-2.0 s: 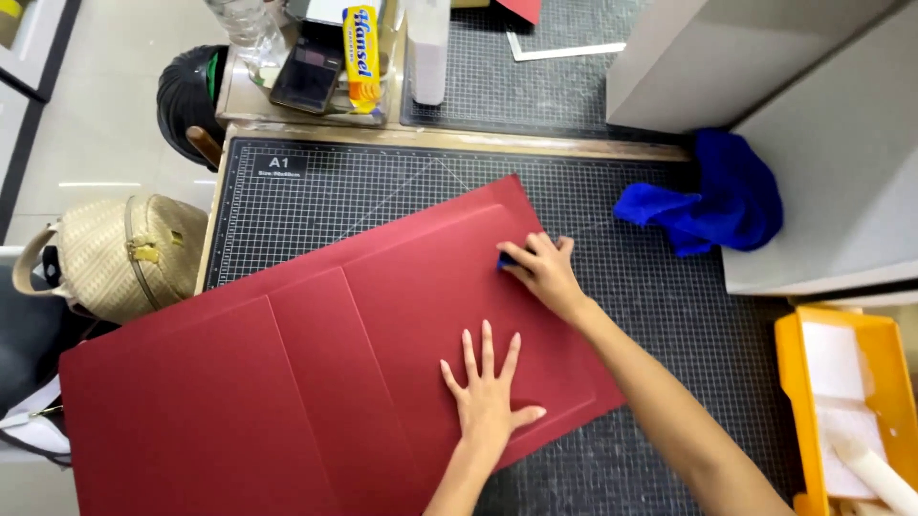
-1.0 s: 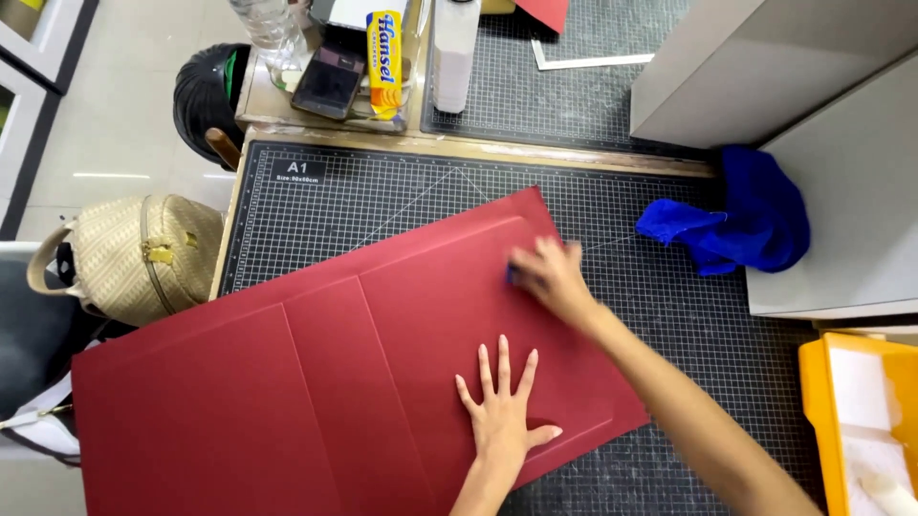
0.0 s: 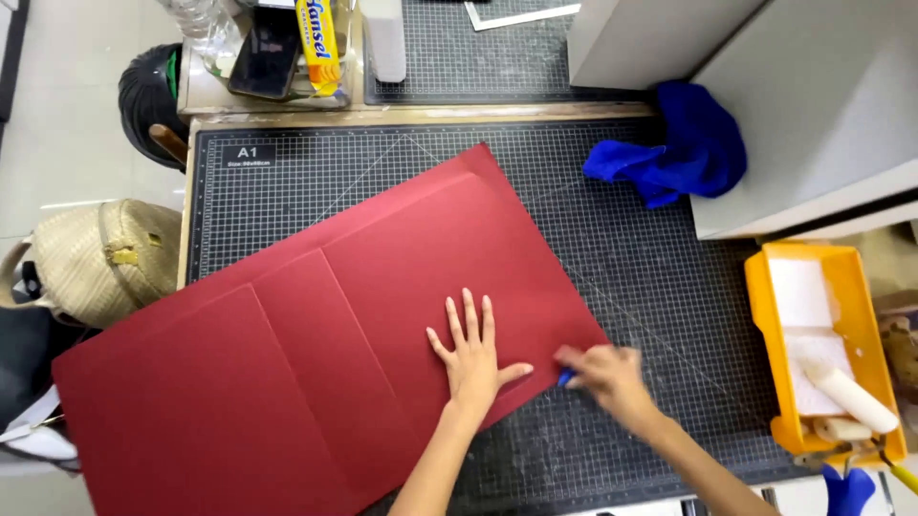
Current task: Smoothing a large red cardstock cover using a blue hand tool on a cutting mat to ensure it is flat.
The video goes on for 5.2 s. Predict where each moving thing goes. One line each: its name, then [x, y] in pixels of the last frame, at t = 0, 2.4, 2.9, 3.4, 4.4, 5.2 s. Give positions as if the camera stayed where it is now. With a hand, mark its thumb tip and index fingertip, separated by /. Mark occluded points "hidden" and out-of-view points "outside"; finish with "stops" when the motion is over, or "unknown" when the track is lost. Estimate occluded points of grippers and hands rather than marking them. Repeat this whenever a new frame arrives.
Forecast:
large red cardstock cover: [318, 365] [339, 349] [350, 385] [370, 381] [458, 376] [444, 396]
blue plastic squeegee: [568, 377] [690, 411] [690, 411] hidden hidden hidden
right hand: [575, 376]/[566, 352] [604, 368]/[607, 343] [642, 364]/[648, 334] [673, 355]/[674, 331] [748, 272]/[726, 351] [754, 475]/[678, 506]

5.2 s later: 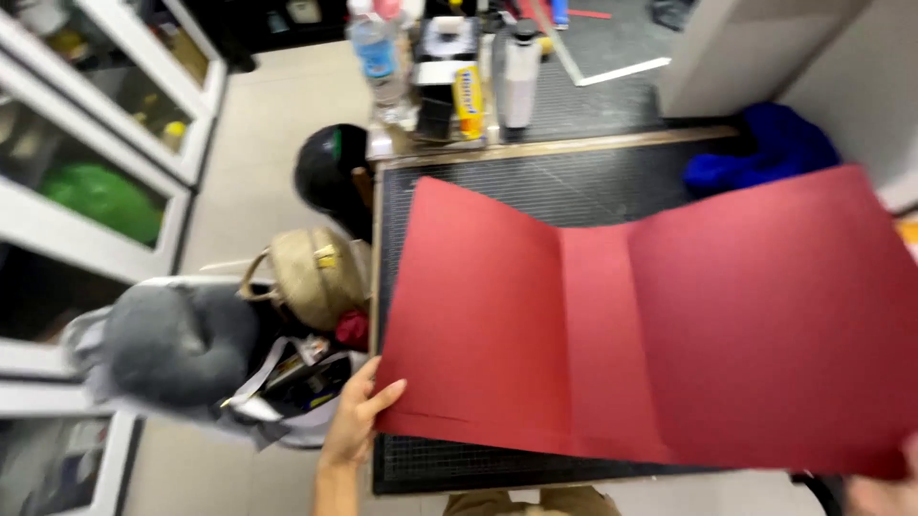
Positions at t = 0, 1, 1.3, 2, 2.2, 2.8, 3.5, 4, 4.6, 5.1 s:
large red cardstock cover: [605, 337] [556, 292] [559, 288] [572, 285] stops
blue plastic squeegee: hidden hidden hidden [552, 355] [437, 386] [411, 373] [560, 305] [557, 315] [556, 320] [534, 341]
left hand: [403, 384]/[401, 353] [399, 395]/[400, 376] [401, 396]/[399, 377] [442, 410]/[381, 376] [445, 409]/[378, 375] [447, 407]/[378, 373] [440, 409]/[377, 373] stops
right hand: [911, 434]/[833, 465] [757, 342]/[768, 310] [784, 357]/[807, 341] [559, 372]/[565, 347] [454, 388]/[435, 370] [434, 365]/[413, 358] [564, 316]/[572, 290] [559, 325]/[574, 302] [560, 325]/[574, 303] [543, 349]/[554, 324]

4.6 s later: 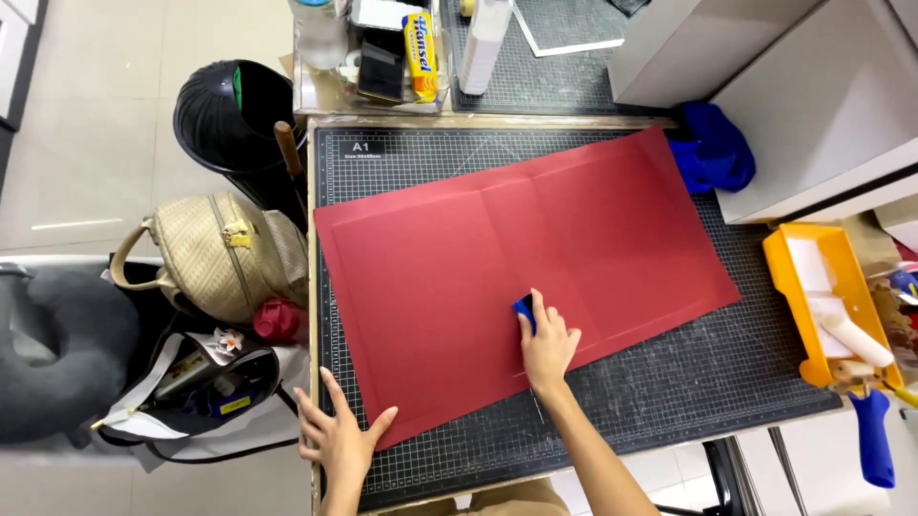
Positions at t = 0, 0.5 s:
blue plastic squeegee: [525, 310] [506, 333]
right hand: [524, 313]/[538, 289] [511, 339]/[523, 313]

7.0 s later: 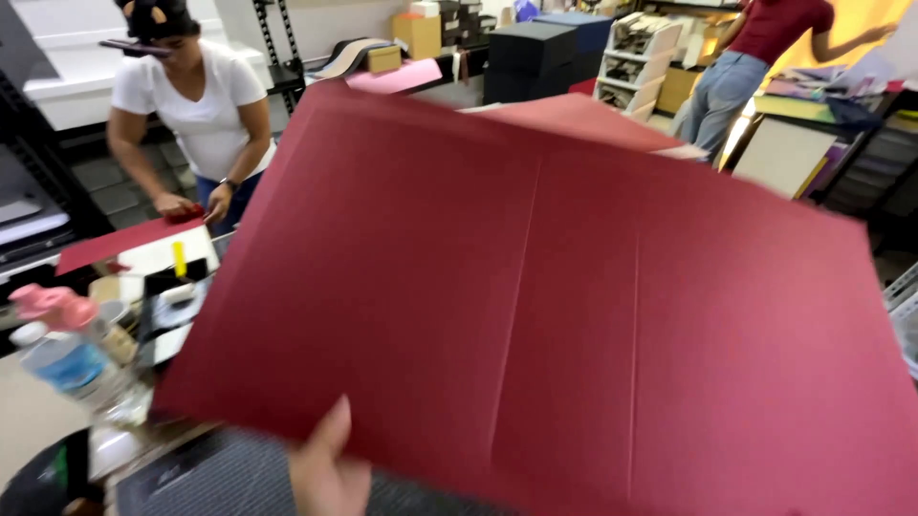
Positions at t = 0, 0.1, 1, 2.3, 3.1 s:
large red cardstock cover: [567, 322] [588, 233] [617, 147] stops
large pale pink sheet: hidden hidden [493, 166] [499, 183] [456, 285]
left hand: [342, 403]/[292, 364] [374, 280]/[344, 242] [484, 186]/[468, 184] [504, 202]/[493, 199] [298, 400]/[304, 391]

